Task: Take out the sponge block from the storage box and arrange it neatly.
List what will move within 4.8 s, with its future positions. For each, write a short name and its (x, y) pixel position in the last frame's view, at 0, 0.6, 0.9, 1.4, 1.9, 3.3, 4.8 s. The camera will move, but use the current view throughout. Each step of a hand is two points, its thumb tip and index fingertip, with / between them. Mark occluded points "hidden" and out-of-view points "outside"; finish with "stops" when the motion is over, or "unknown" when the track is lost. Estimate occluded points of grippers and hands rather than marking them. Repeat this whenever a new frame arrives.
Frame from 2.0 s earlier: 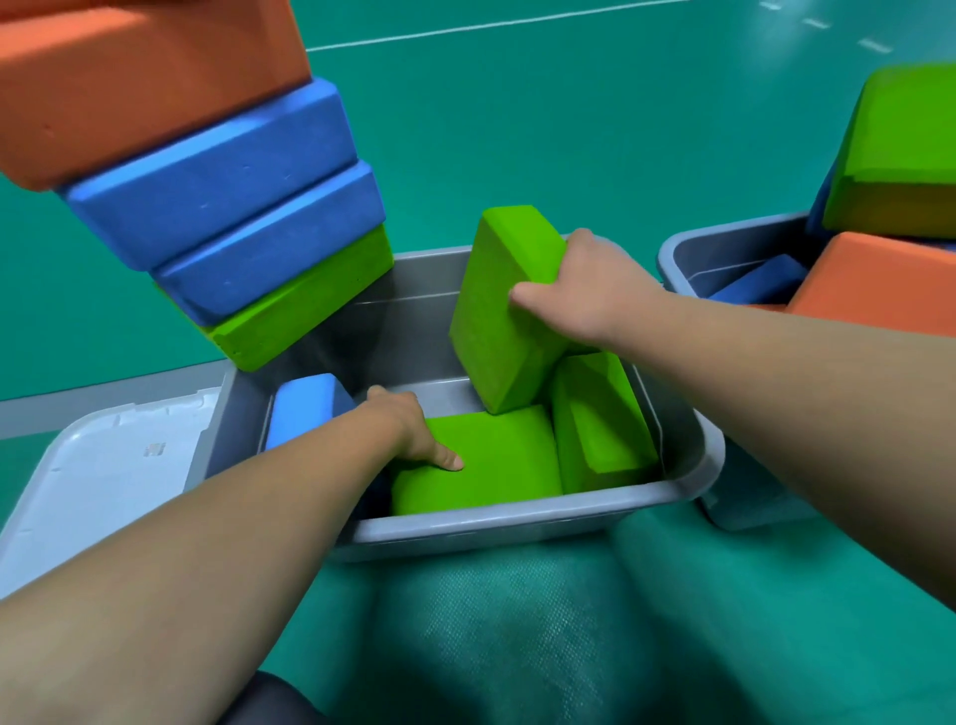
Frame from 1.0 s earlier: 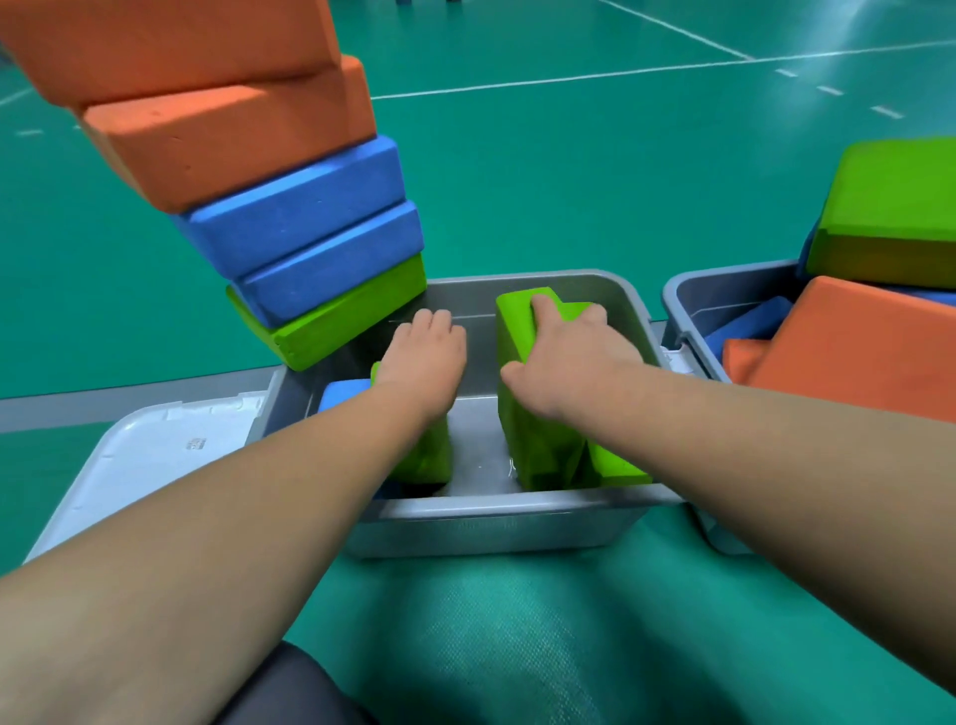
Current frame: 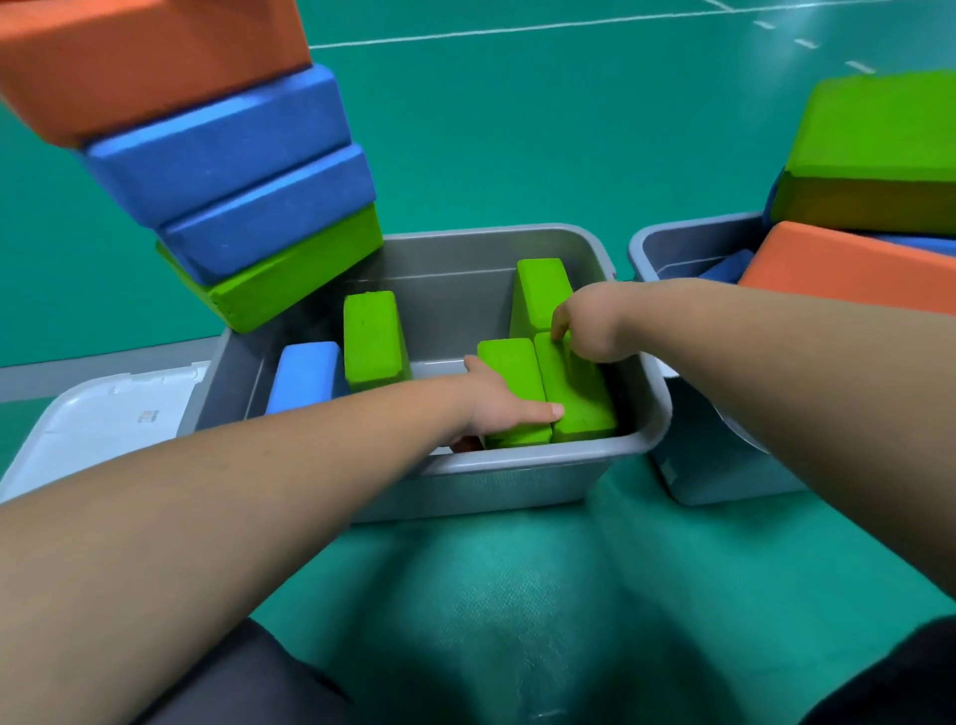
green sponge block: (375, 344) (375, 344) (375, 344) (381, 355) (438, 331) (490, 291) (487, 303)
left hand: (562, 413)/(466, 357) (553, 411)/(471, 380) (457, 348)/(415, 323) (405, 359)/(376, 342) (452, 331)/(456, 262) (495, 416)/(471, 332) (455, 387)/(418, 345)
right hand: (579, 346)/(567, 338) (568, 332)/(574, 336) (558, 321)/(565, 332) (498, 315)/(509, 323) (482, 327)/(459, 246) (533, 310)/(512, 274) (524, 323)/(513, 312)

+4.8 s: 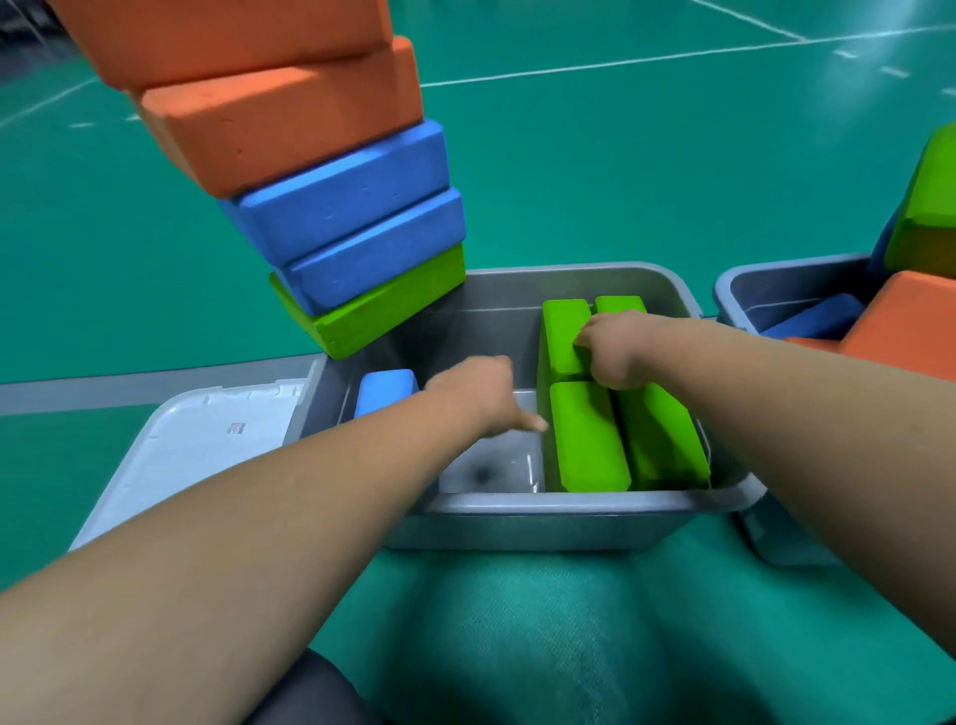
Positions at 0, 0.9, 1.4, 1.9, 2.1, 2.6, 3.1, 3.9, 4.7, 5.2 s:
blue sponge block: (385, 396) (476, 433) (525, 438) (533, 437) (530, 437) stops
orange sponge block: (232, 33) (232, 33) (232, 33) (232, 33) (232, 33) (232, 33) (232, 33) (242, 2) outside (573, 240)
left hand: (536, 424)/(498, 379) (504, 430)/(448, 360) (560, 441)/(492, 391) (563, 433)/(507, 385) (549, 427)/(511, 378) (478, 306)/(479, 306) (355, 49)/outside (363, 35)/outside (646, 24)/outside (534, 304)/(519, 273)
right hand: (607, 362)/(593, 350) (575, 351)/(580, 359) (616, 348)/(631, 356) (628, 348)/(641, 359) (616, 342)/(629, 356) (535, 252)/(530, 262) (448, 109)/(442, 80) (420, 90)/(424, 48) outside (601, 145)/(623, 140)

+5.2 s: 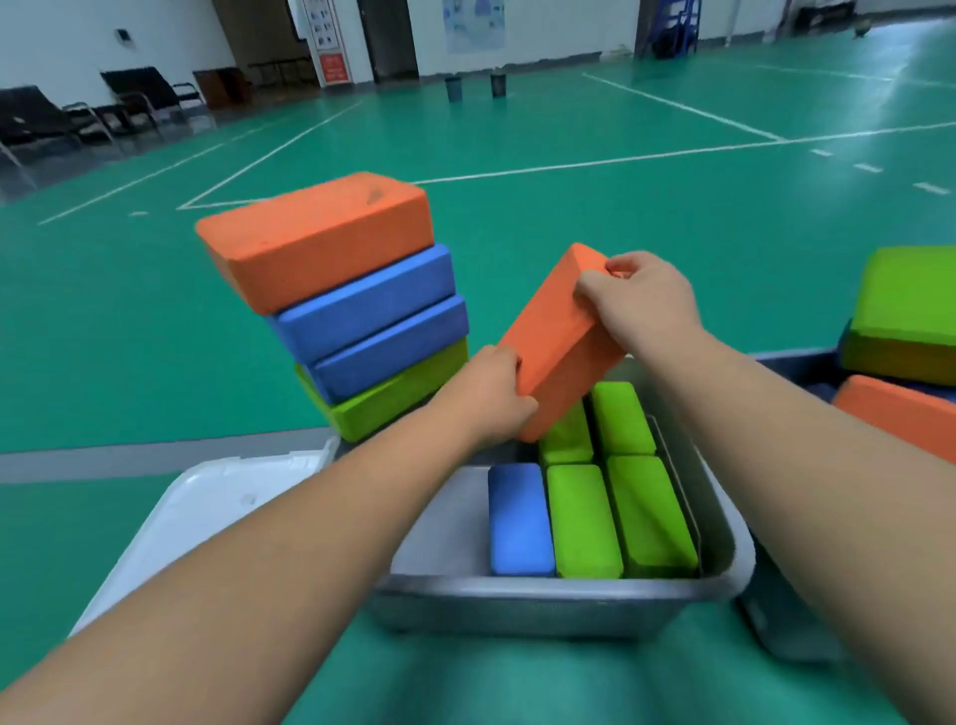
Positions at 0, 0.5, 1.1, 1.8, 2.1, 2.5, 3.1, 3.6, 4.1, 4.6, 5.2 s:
orange sponge block: (565, 341) (532, 385) (523, 415) (519, 426) stops
orange sponge block with dark smudge: (321, 239) (321, 239) (321, 239) (321, 239) (321, 239) (321, 239) (321, 239) (320, 230) (342, 196) (595, 253) (596, 350)
blue sponge block: (366, 303) (366, 303) (366, 303) (366, 303) (366, 303) (366, 303) (366, 303) (306, 293) (325, 272) (578, 349) (616, 435)
left hand: (530, 399)/(517, 370) (522, 496)/(505, 433) (532, 507)/(525, 493) (531, 502)/(516, 493) (529, 503)/(508, 484) (505, 415)/(498, 416) (308, 203)/(285, 169) (297, 224)/(287, 266) (312, 190)/(302, 229) (514, 259)/(530, 286) (537, 366)/(514, 397)
right hand: (582, 272)/(603, 263) (517, 344)/(546, 333) (510, 405)/(526, 391) (518, 436)/(526, 417) (585, 429)/(557, 419) (556, 383)/(529, 387) (473, 284)/(462, 265) (411, 259)/(449, 207) (429, 237)/(451, 196) (686, 223)/(715, 254) (652, 325)/(701, 308)

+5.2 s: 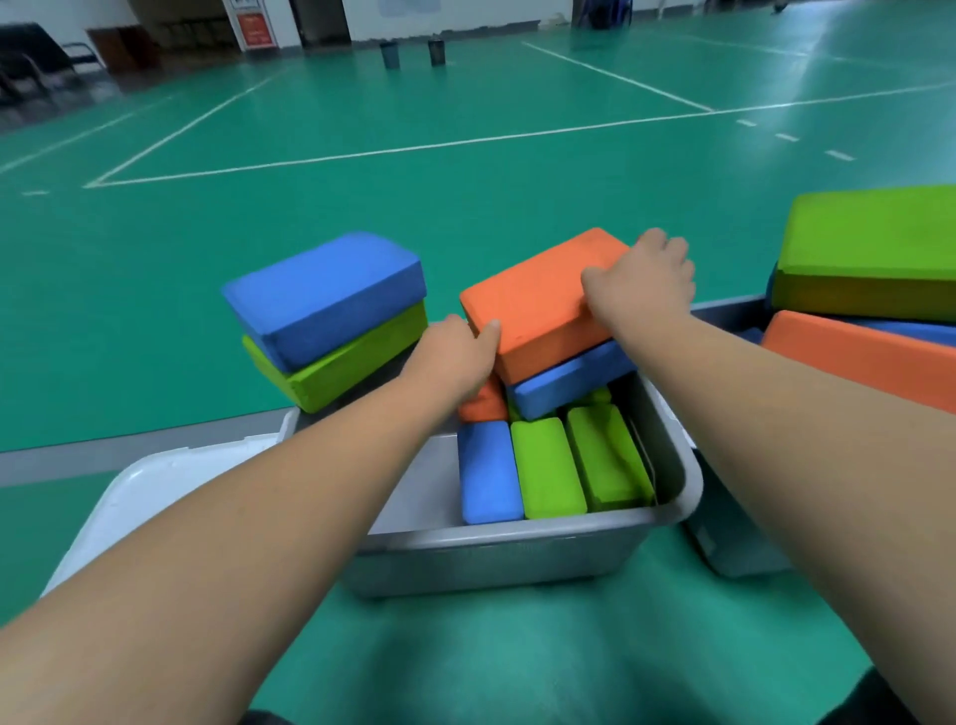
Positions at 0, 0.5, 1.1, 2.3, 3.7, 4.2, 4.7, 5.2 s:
orange sponge block with dark smudge: (550, 302) (569, 298) stops
blue sponge block: (326, 296) (326, 296) (316, 278) (422, 439) (436, 476) stops
green sponge block: (341, 360) (341, 360) (341, 360) (341, 360) (341, 360) (341, 360) (332, 326) (413, 267)
left hand: (494, 320)/(473, 353) (348, 325)/(342, 284) (326, 329)/(293, 280) (393, 350)/(421, 403) (429, 442)/(437, 436) (404, 395)/(405, 412) (331, 378)/(324, 315) (403, 350)/(362, 272)
right hand: (600, 273)/(645, 256) (483, 290)/(495, 273) (434, 294)/(435, 283) (404, 370)/(426, 377) (493, 442)/(468, 472) (471, 433)/(474, 443) (444, 401)/(436, 413) (425, 247)/(492, 206)

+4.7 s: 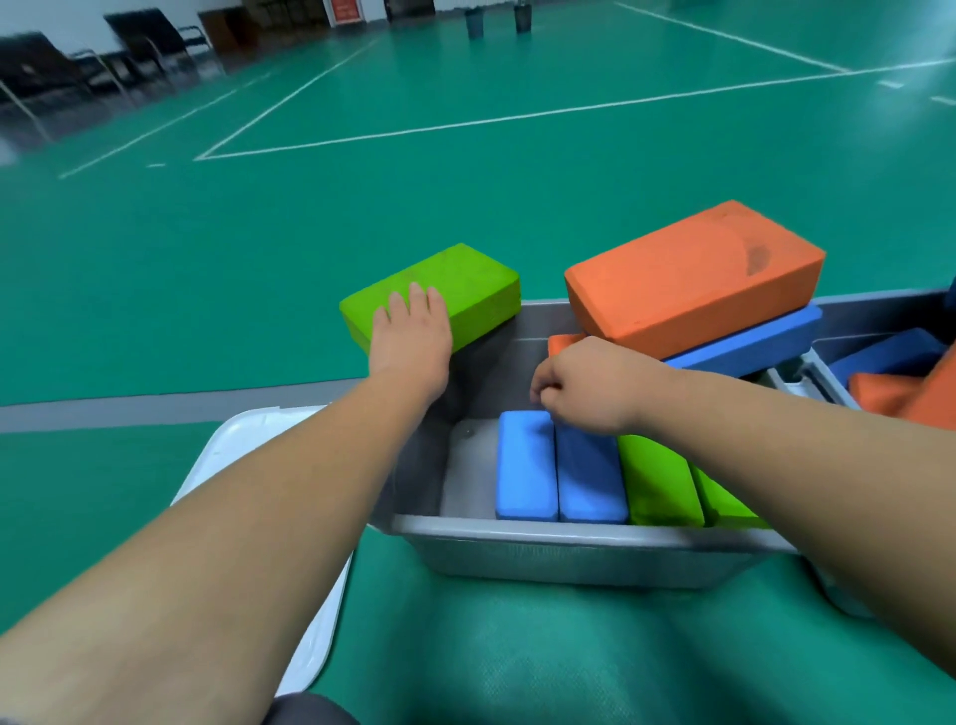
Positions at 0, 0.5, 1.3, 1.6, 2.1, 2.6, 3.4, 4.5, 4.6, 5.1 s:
orange sponge block with dark smudge: (695, 278) (695, 278) (695, 278) (695, 278) (695, 278) (695, 278) (649, 272) (461, 463) stops
green sponge block: (433, 299) (533, 237) (520, 342) (518, 361) (521, 372) stops
left hand: (426, 352)/(423, 287) (507, 329)/(470, 243) (516, 422)/(511, 409) (512, 433)/(499, 413) (513, 433)/(497, 417) (507, 385)/(501, 403) (568, 294)/(549, 309) (463, 405)/(440, 448) (462, 424)/(436, 448) (484, 406)/(476, 416)
right hand: (550, 387)/(539, 399) (548, 217)/(624, 171) (538, 352)/(525, 330) (545, 394)/(527, 358) (554, 422)/(521, 372) (547, 352)/(542, 353) (726, 248)/(794, 204) (485, 474)/(481, 481) (493, 484)/(483, 498) (548, 412)/(544, 424)

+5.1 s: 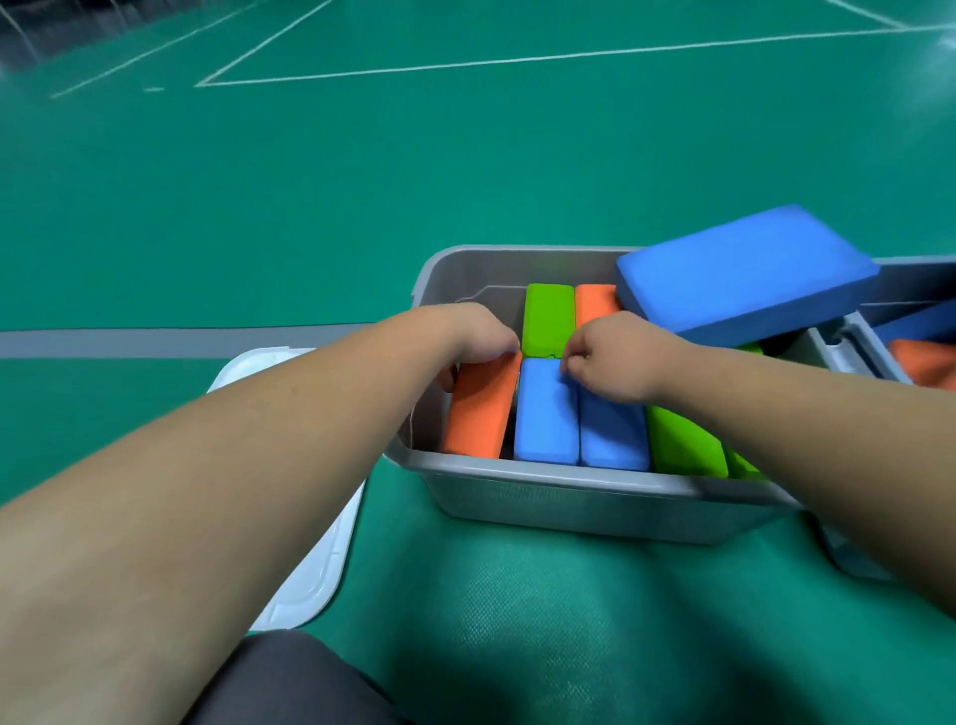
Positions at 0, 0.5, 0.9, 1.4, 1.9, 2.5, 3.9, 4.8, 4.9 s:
blue sponge block: (744, 275) (744, 275) (744, 275) (747, 277) (776, 278) (726, 223) (491, 267) (501, 297) (501, 300)
left hand: (505, 350)/(494, 360) (522, 378)/(490, 385) (536, 382)/(479, 372) (634, 328)/(625, 327) (669, 321)/(645, 325) (554, 286)/(563, 289) (468, 255)/(464, 289) (487, 400)/(483, 296) (487, 400)/(482, 302)
right hand: (573, 358)/(567, 371) (580, 354)/(583, 372) (606, 336)/(606, 353) (745, 271)/(738, 261) (779, 284)/(834, 256) (743, 214)/(763, 239) (553, 311)/(500, 254) (554, 353)/(505, 314) (555, 357)/(504, 320)

